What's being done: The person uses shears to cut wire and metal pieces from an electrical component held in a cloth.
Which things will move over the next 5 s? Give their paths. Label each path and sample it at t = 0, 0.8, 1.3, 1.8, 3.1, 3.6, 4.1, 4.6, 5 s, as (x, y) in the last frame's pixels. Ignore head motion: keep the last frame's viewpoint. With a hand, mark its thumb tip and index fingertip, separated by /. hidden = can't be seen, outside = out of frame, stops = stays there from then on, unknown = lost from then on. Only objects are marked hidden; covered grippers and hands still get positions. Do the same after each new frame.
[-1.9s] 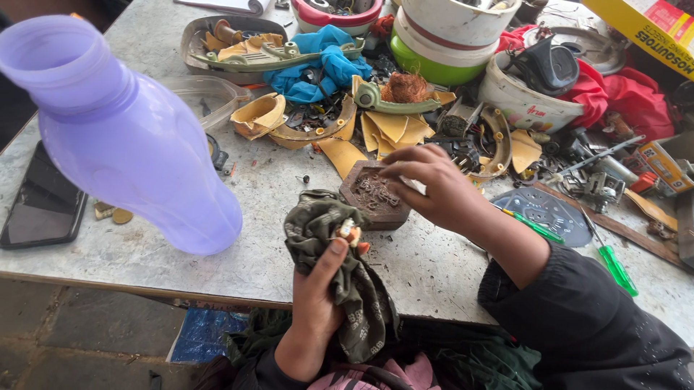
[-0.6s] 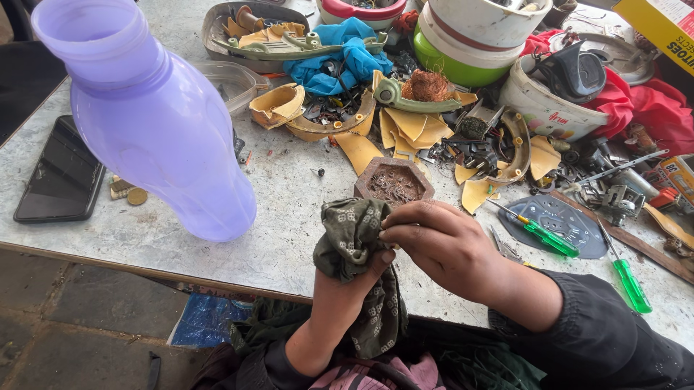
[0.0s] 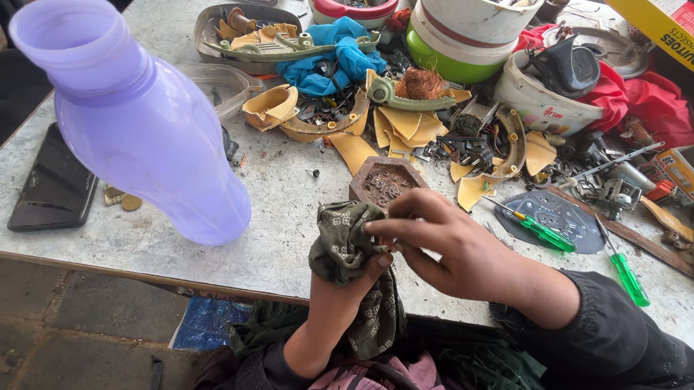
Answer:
small copper coil component: (385, 242) (372, 235) (374, 244) (374, 241) (369, 230) (378, 241) (379, 227) (365, 233) (378, 239)
left hand: (385, 261)/(377, 237) (367, 249)/(360, 225) (381, 262)/(367, 240) (371, 256)/(359, 227) (360, 244)/(352, 216) (367, 251)/(360, 225) (383, 257)/(376, 230) (350, 239)/(363, 228) (382, 254)/(375, 235)
right hand: (407, 250)/(372, 230) (399, 245)/(391, 231) (392, 249)/(394, 236) (400, 251)/(399, 235) (390, 246)/(377, 212) (399, 222)/(397, 212) (407, 220)/(398, 216) (401, 219)/(396, 214) (415, 220)/(403, 216)

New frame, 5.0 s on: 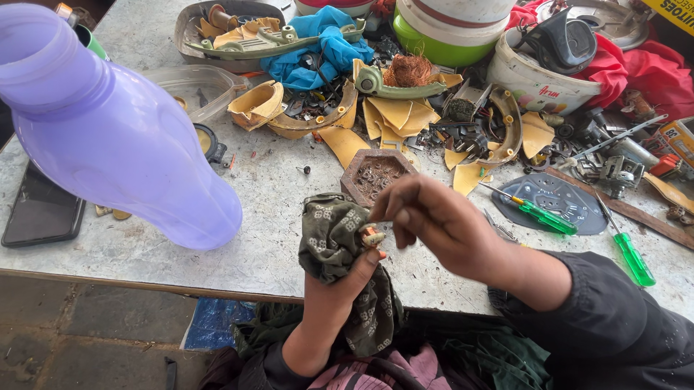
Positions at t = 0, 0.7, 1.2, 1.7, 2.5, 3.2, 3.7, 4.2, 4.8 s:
dark green patterned cloth: (346, 258) (346, 261) (346, 262) (337, 261) (347, 277) (380, 339) (438, 383) outside (458, 375)
small copper coil component: (371, 235) (366, 245) (349, 228) (337, 226) (343, 234) (385, 293) (443, 362) outside (460, 367)
shears with red and yellow handles: (505, 234) (505, 234) (505, 234) (505, 234) (505, 234) outside hidden hidden outside
left hand: (375, 251)/(368, 231) (360, 253)/(359, 227) (325, 229)/(356, 225) (315, 223)/(344, 229) (319, 232)/(356, 210) (359, 300)/(398, 273) (409, 353)/(474, 340) (445, 377)/(502, 364) (431, 348)/(487, 346)
right hand: (405, 214)/(392, 211) (425, 172)/(419, 166) (394, 178)/(385, 162) (513, 227)/(502, 198) (483, 328)/(514, 244) (545, 360)/(561, 293) outside outside outside

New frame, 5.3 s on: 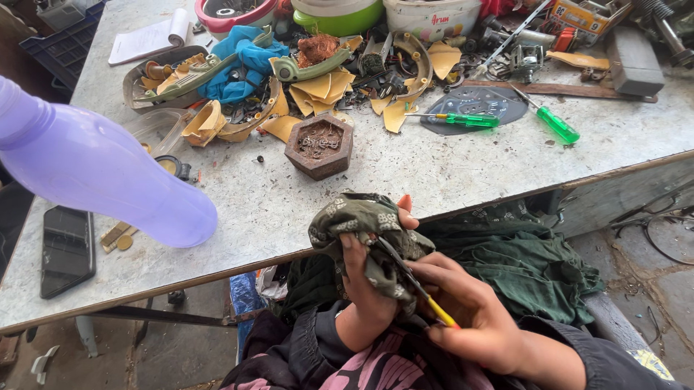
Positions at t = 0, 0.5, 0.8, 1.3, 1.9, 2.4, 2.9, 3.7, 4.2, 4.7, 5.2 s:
dark green patterned cloth: (368, 241) (375, 238) (362, 230) (369, 235) (384, 232) (343, 214) (320, 207) (371, 223) (374, 224) (381, 231) (387, 234)
small copper coil component: (369, 238) (381, 244) (363, 231) hidden hidden hidden (339, 203) (375, 230) (375, 241) (381, 246) (387, 249)
shears with red and yellow handles: (420, 287) (426, 287) (413, 280) (429, 286) (429, 281) (418, 266) (430, 263) (438, 282) (428, 283) (428, 293) (435, 291)
left hand: (343, 236)/(393, 217) (356, 245)/(398, 218) (328, 223)/(384, 206) (367, 256)/(384, 200) (358, 214)/(406, 211) (320, 216)/(355, 236) (305, 216)/(319, 216) (353, 224)/(387, 210) (359, 234)/(378, 215) (354, 224)/(406, 227) (360, 229)/(422, 240)
right hand: (435, 332)/(404, 270) (423, 294)/(420, 244) (429, 300)/(407, 243) (437, 312)/(402, 270) (422, 287)/(413, 246) (425, 280)/(424, 239) (454, 287)/(426, 263) (441, 307)/(411, 259) (433, 311)/(406, 264) (423, 300)/(413, 263) (426, 303)/(415, 284)

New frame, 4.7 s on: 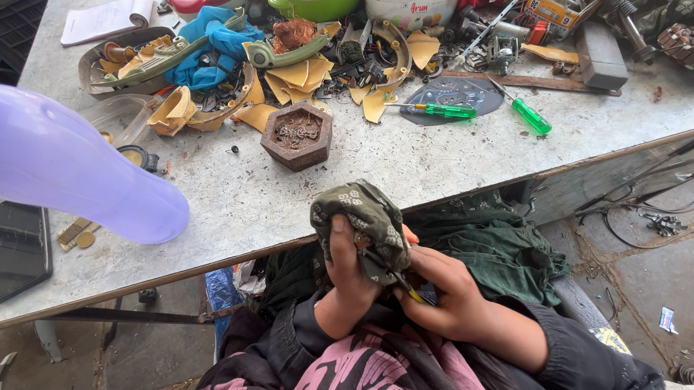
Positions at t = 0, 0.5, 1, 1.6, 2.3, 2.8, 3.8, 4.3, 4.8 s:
dark green patterned cloth: (362, 225) (368, 229) (346, 210) (319, 200) (327, 205) (327, 210) (359, 228) (358, 225) (355, 231)
small copper coil component: (362, 241) (368, 244) (345, 221) hidden hidden hidden (356, 244) (352, 233) (360, 237)
shears with red and yellow handles: (408, 287) (414, 286) (412, 273) (380, 263) (380, 270) (377, 271) (404, 288) (404, 288) (408, 275)
left hand: (335, 218)/(388, 222) (341, 224)/(404, 234) (357, 224)/(362, 211) (362, 177)/(358, 169) (360, 182)/(337, 164) (374, 207)/(328, 179) (324, 227)/(368, 221) (326, 211)/(366, 208) (344, 216)/(356, 217)
right hand: (403, 295)/(394, 258) (406, 298)/(396, 278) (403, 286)/(380, 228) (410, 299)/(366, 267) (397, 305)/(374, 256) (397, 314)/(376, 257) (398, 303)/(392, 272) (413, 303)/(379, 298) (421, 301)/(385, 277)

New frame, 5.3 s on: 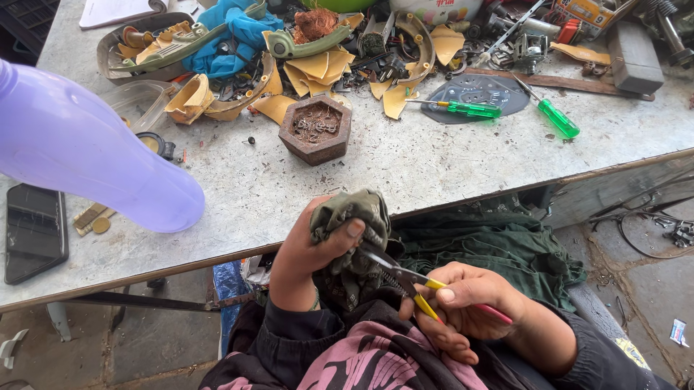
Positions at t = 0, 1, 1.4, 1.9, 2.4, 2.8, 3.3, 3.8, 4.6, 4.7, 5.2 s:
dark green patterned cloth: (352, 233) (368, 214) (372, 211) (368, 203) (370, 201) (362, 206) (359, 205) (365, 212) (391, 219) stops
small copper coil component: (373, 224) (370, 219) (366, 225) (358, 213) (361, 210) (362, 220) (361, 218) (364, 228) (395, 241) (394, 240) (397, 236)
shears with red and yellow handles: (420, 286) (418, 265) (414, 265) (411, 269) (415, 267) (416, 264) (413, 263) (411, 265) (427, 283) (430, 285) (427, 280)
left hand: (360, 229)/(366, 229) (349, 197)/(367, 192) (340, 207)/(365, 192) (333, 187)/(372, 178) (338, 185)/(368, 176) (343, 197)/(359, 196) (345, 205)/(355, 197) (354, 220)/(351, 200) (377, 220)/(402, 220) (374, 216)/(400, 218) (379, 215)/(403, 215)
right hand: (446, 289)/(410, 313) (423, 293)/(409, 255) (411, 278)/(415, 236) (421, 296)/(387, 264) (423, 291)/(397, 255) (426, 292)/(398, 255) (416, 292)/(407, 236) (409, 285)/(413, 234) (420, 295)/(404, 269) (419, 299)/(407, 291) (416, 282)/(414, 269)

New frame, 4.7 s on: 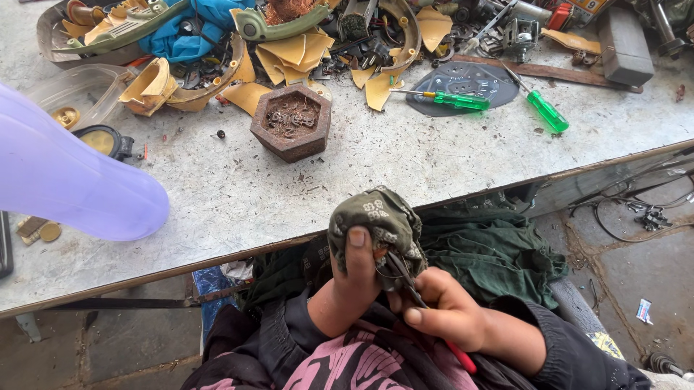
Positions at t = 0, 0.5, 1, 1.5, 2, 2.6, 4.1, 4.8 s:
dark green patterned cloth: (377, 227) (380, 226) (380, 217) (361, 210) (343, 214) (340, 216) (366, 198) (364, 217)
small copper coil component: (381, 252) (384, 249) (382, 228) (355, 219) (337, 221) (340, 224) (378, 190) (360, 214)
shears with red and yellow handles: (419, 297) (416, 291) (434, 276) (412, 273) (385, 268) (385, 262) (405, 251) (395, 263)
left hand: (359, 227)/(387, 227) (365, 227)/(391, 225) (371, 219)/(387, 211) (392, 233)/(378, 204) (304, 231)/(348, 196) (312, 223)/(344, 205) (326, 199)/(358, 181) (309, 204)/(385, 190)
right hand: (407, 314)/(394, 303) (403, 294)/(402, 279) (447, 280)/(425, 292) (468, 304)/(372, 270) (400, 319)/(374, 282) (380, 282)/(377, 254) (397, 291)/(384, 267) (386, 292)/(394, 278)

